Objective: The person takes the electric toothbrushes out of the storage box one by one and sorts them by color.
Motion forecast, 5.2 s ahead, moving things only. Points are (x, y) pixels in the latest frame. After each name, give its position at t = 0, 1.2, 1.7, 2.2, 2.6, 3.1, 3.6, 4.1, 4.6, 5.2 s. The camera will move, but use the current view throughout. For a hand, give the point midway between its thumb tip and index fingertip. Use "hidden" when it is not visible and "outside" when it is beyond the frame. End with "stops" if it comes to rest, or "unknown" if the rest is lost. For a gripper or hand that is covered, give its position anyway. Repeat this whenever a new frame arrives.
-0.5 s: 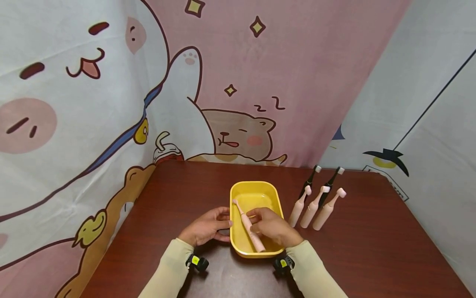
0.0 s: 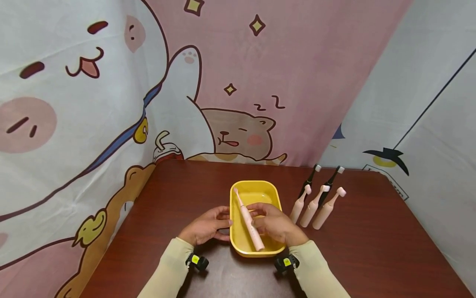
pink electric toothbrush: (248, 220) (287, 193) (326, 191) (382, 187) (375, 192) (357, 199) (347, 202) (344, 203) (344, 206) (345, 208)
right hand: (253, 217) (294, 196) (335, 195) (389, 193) (382, 196) (365, 199) (355, 202) (353, 204) (352, 205) (350, 206)

